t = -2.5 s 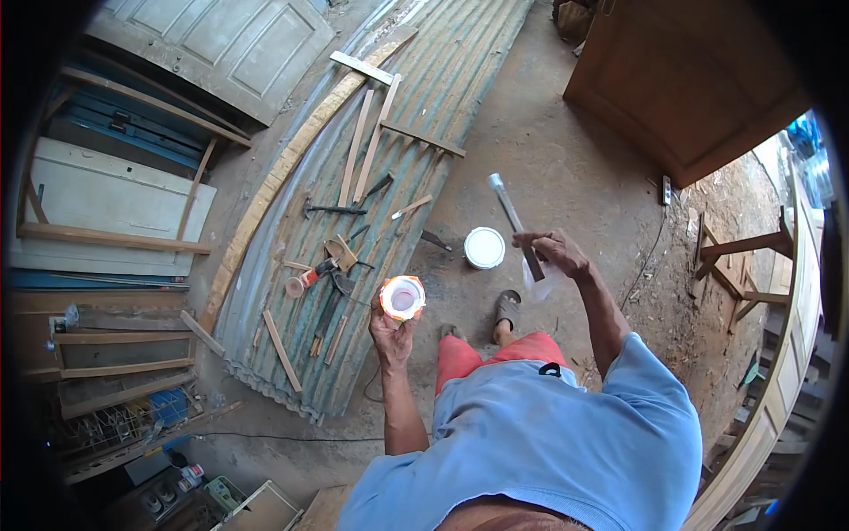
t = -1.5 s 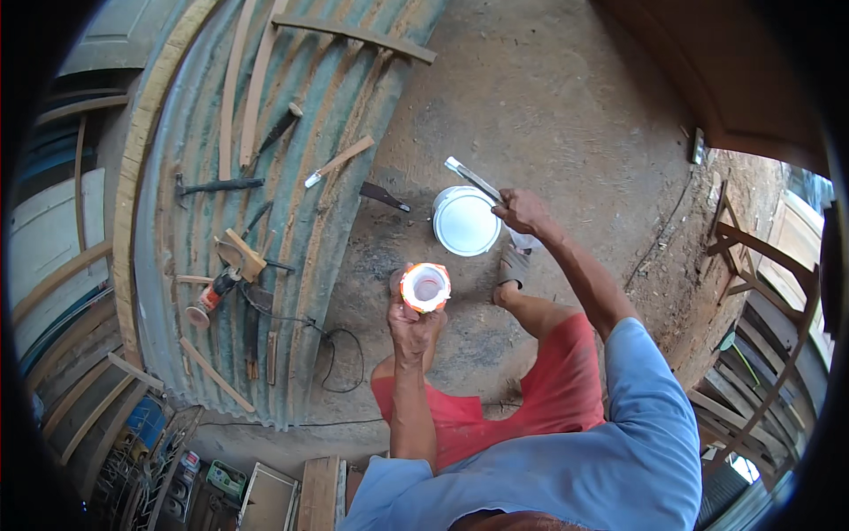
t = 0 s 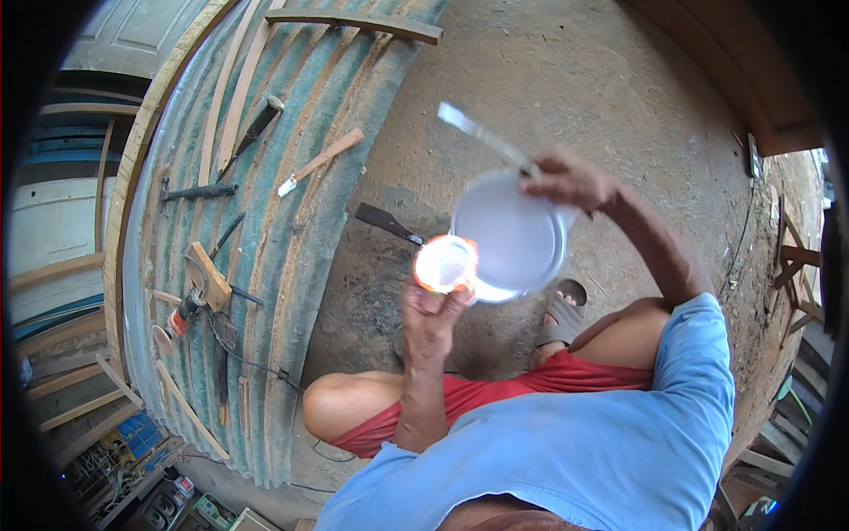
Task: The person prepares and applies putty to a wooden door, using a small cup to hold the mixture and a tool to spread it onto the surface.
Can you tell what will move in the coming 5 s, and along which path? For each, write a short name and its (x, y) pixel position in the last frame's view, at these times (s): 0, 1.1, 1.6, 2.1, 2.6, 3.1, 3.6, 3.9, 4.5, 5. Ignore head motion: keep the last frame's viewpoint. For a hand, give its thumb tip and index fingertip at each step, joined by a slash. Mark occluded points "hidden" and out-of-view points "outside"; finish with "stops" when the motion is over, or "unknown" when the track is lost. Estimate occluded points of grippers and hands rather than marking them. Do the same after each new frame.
small orange putty cup: (446, 265) (392, 201) (388, 203) (391, 201) (436, 205) (462, 209) (445, 202) (439, 201) (430, 199) (418, 199)
long flat metal putty blade: (494, 142) (498, 241) (497, 268) (510, 269) (556, 239) (520, 218) (504, 216) (521, 209) (510, 218) (498, 201)
round white bucket lid: (508, 232) (525, 172) stops
clear plastic bag: (568, 212) (580, 205) (560, 224) (568, 213) (577, 199) (590, 180) (596, 177) (598, 181) (595, 259) (588, 180)
left hand: (468, 290)/(448, 255) (423, 218)/(377, 192) (417, 219)/(368, 190) (418, 218)/(380, 194) (451, 224)/(416, 183) (475, 232)/(446, 190) (462, 220)/(428, 190) (456, 218)/(419, 188) (447, 213)/(413, 190) (444, 217)/(421, 190)
right hand: (520, 189)/(524, 195) (538, 246)/(532, 241) (526, 269)/(528, 271) (548, 272)/(532, 261) (615, 255)/(593, 228) (569, 227)/(544, 209) (567, 227)/(536, 214) (580, 225)/(555, 204) (567, 228)/(543, 212) (557, 223)/(528, 201)

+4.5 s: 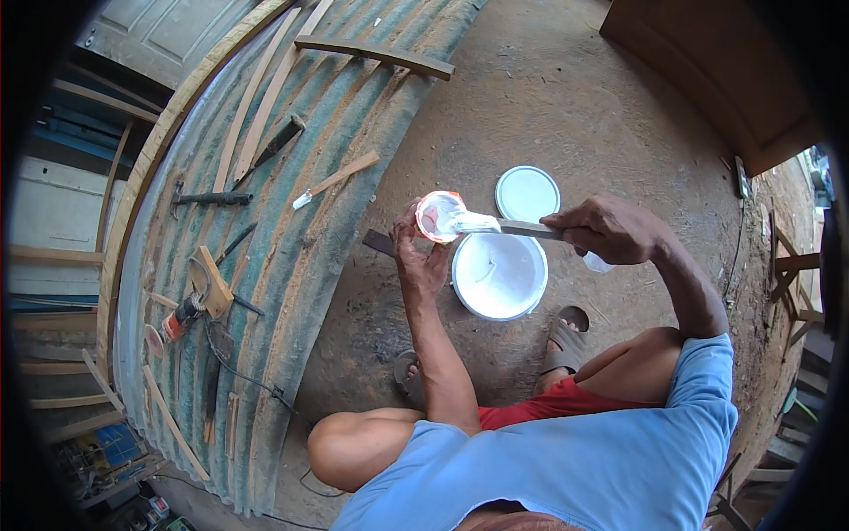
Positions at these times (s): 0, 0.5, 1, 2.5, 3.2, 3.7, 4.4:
small orange putty cup: (440, 216) (431, 213) (430, 214) (415, 217) (429, 221) (474, 237) (464, 222)
long flat metal putty blade: (517, 228) (507, 209) (512, 216) (504, 295) (541, 264) (540, 238) (517, 226)
clear plastic bag: (598, 262) (587, 185) (603, 172) (566, 257) hidden hidden (600, 187)
left hand: (456, 231)/(425, 208) (455, 230)/(433, 206) (449, 229)/(424, 212) (436, 231)/(407, 211) (447, 237)/(422, 215) (487, 260)/(469, 224) (478, 239)/(456, 216)
right hand: (571, 233)/(547, 222) (561, 227)/(535, 208) (576, 228)/(548, 212) (536, 295)/(534, 299) (591, 268)/(571, 255) (592, 244)/(569, 231) (569, 237)/(545, 226)

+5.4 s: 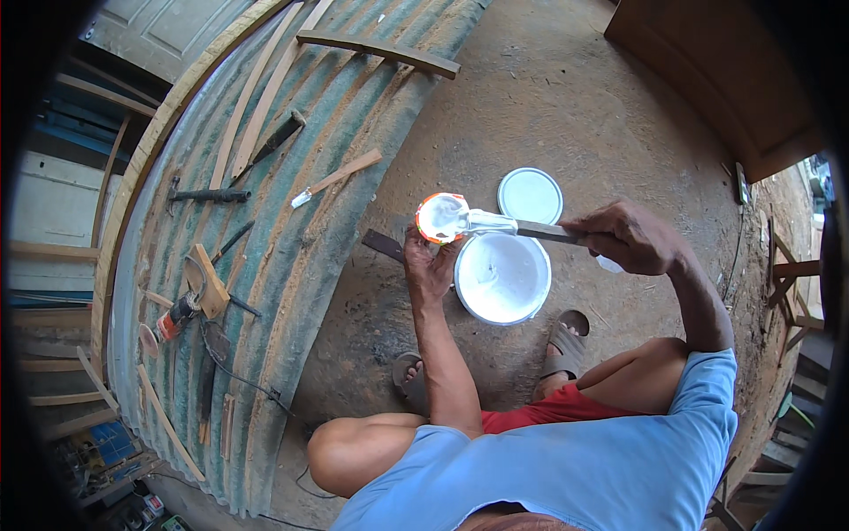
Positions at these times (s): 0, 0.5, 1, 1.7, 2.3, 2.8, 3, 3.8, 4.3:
small orange putty cup: (442, 219) (443, 217) (449, 218) (423, 218) (445, 223) (434, 223) (427, 223) (476, 238) (462, 225)
long flat metal putty blade: (533, 230) (508, 220) (516, 222) (530, 218) (510, 271) (511, 293) (513, 283) (536, 238) (517, 230)
clear plastic bag: (610, 264) (587, 190) (584, 259) (601, 255) (579, 235) hidden hidden hidden (598, 195)
left hand: (463, 235)/(441, 213) (463, 235)/(443, 212) (467, 235)/(445, 211) (446, 231)/(422, 209) (459, 244)/(430, 213) (449, 241)/(426, 216) (444, 240)/(418, 217) (488, 264)/(466, 227) (476, 243)/(453, 221)
right hand: (591, 242)/(566, 225) (570, 242)/(543, 224) (573, 241)/(550, 224) (581, 233)/(561, 215) (549, 275)/(540, 268) (541, 293)/(528, 288) (549, 285)/(536, 278) (589, 247)/(568, 232) (578, 244)/(544, 236)

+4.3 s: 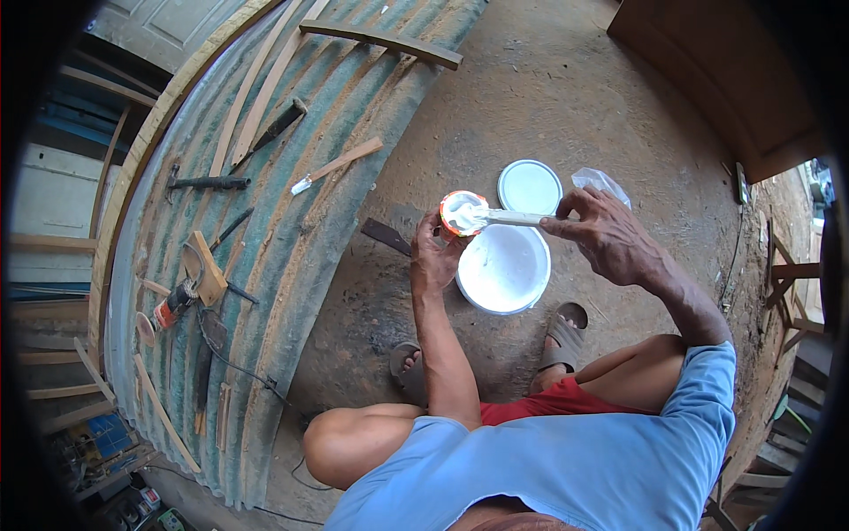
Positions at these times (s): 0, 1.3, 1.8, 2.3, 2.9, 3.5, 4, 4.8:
small orange putty cup: (463, 214) (448, 207) (450, 203) (440, 202) (417, 204) (422, 206) (429, 211) (466, 215)
long flat metal putty blade: (519, 218) (518, 200) (507, 209) (523, 199) (533, 242) (502, 281) (528, 263) (511, 216)
clear plastic bag: (600, 185) (587, 192) (594, 185) (608, 168) (587, 214) (561, 235) (573, 234) (595, 178)
left hand: (477, 232)/(454, 209) (469, 226)/(448, 200) (470, 218)/(435, 199) (457, 218)/(431, 201) (439, 216)/(412, 197) (441, 222)/(418, 203) (445, 227)/(424, 207) (481, 235)/(456, 207)
right hand: (578, 233)/(546, 224) (582, 223)/(557, 199) (571, 234)/(544, 211) (587, 221)/(563, 200) (579, 244)/(566, 238) (532, 282)/(527, 280) (570, 268)/(557, 256) (570, 230)/(542, 215)

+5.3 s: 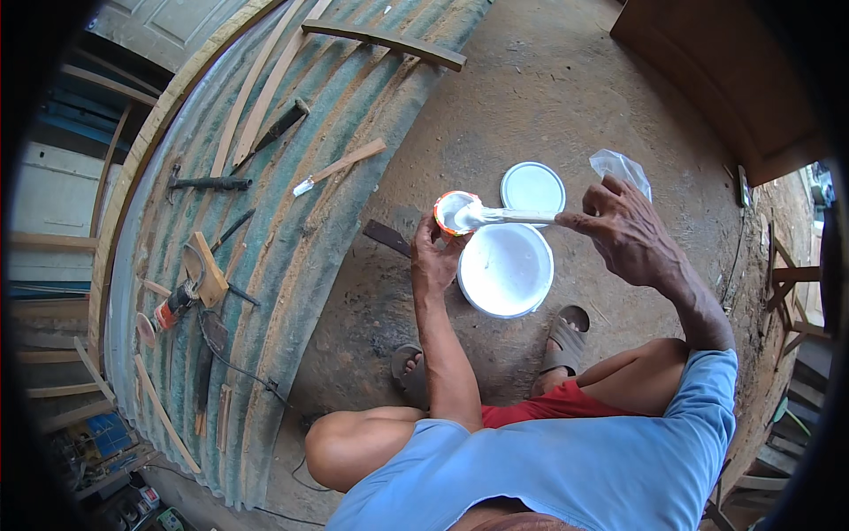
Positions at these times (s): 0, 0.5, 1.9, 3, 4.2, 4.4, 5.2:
small orange putty cup: (458, 214) (461, 214) (448, 206) (450, 209) (440, 208) (437, 210) (418, 210)
long flat metal putty blade: (521, 216) (516, 227) (533, 214) (512, 215) (502, 221) (503, 222) (503, 272)
clear plastic bag: (621, 171) (587, 260) (599, 183) (605, 176) (589, 188) (606, 173) (567, 238)
left hand: (471, 230)/(452, 208) (477, 232)/(453, 206) (471, 224)/(444, 201) (469, 224)/(444, 200) (464, 219)/(432, 197) (457, 223)/(426, 202) (444, 222)/(407, 194)
right hand: (591, 226)/(564, 218) (580, 247)/(550, 224) (591, 234)/(579, 217) (572, 227)/(552, 210) (568, 237)/(536, 215) (576, 230)/(541, 213) (540, 278)/(532, 273)

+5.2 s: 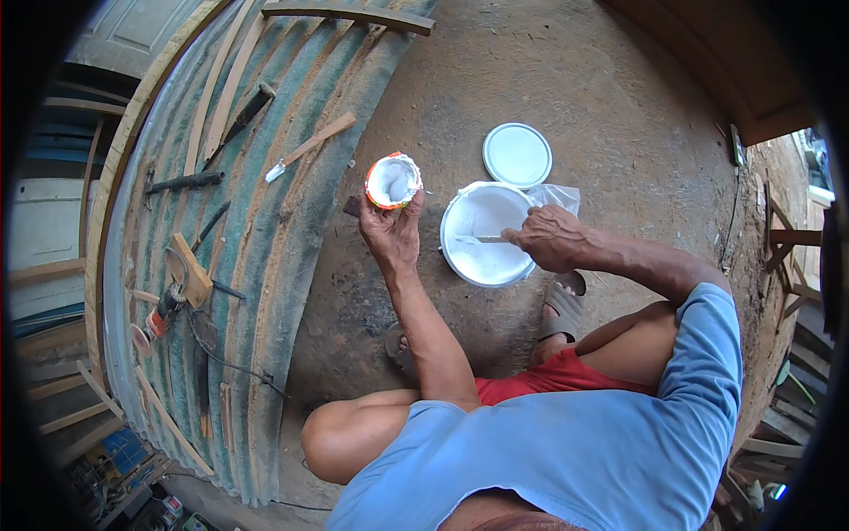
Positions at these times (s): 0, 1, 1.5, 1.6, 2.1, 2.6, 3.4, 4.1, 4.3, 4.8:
small orange putty cup: (393, 182) (422, 190) (453, 192) (450, 190) (439, 183) (443, 184) (436, 178) (432, 181) (410, 183) (428, 179)
long flat metal putty blade: (491, 239) (532, 219) (502, 191) (498, 192) (505, 186) (508, 193) (489, 171) (496, 192) (514, 183) (491, 177)
clear plastic bag: (556, 199) (581, 194) (582, 146) (596, 137) (612, 136) (575, 225) (576, 129) (564, 227) (585, 219) (590, 128)
left hand: (422, 192)/(380, 167) (443, 206)/(416, 181) (470, 212)/(446, 180) (468, 209)/(442, 178) (460, 199)/(435, 175) (464, 201)/(434, 173) (459, 198)/(436, 167) (453, 196)/(424, 169) (440, 196)/(410, 171) (452, 196)/(423, 170)
right hand: (530, 242)/(521, 238) (581, 224)/(560, 207) (567, 200)/(540, 187) (563, 202)/(536, 189) (591, 201)/(565, 183) (563, 206)/(548, 199) (557, 190)/(528, 166) (550, 210)/(542, 210) (568, 198)/(558, 198) (554, 191)/(527, 167)

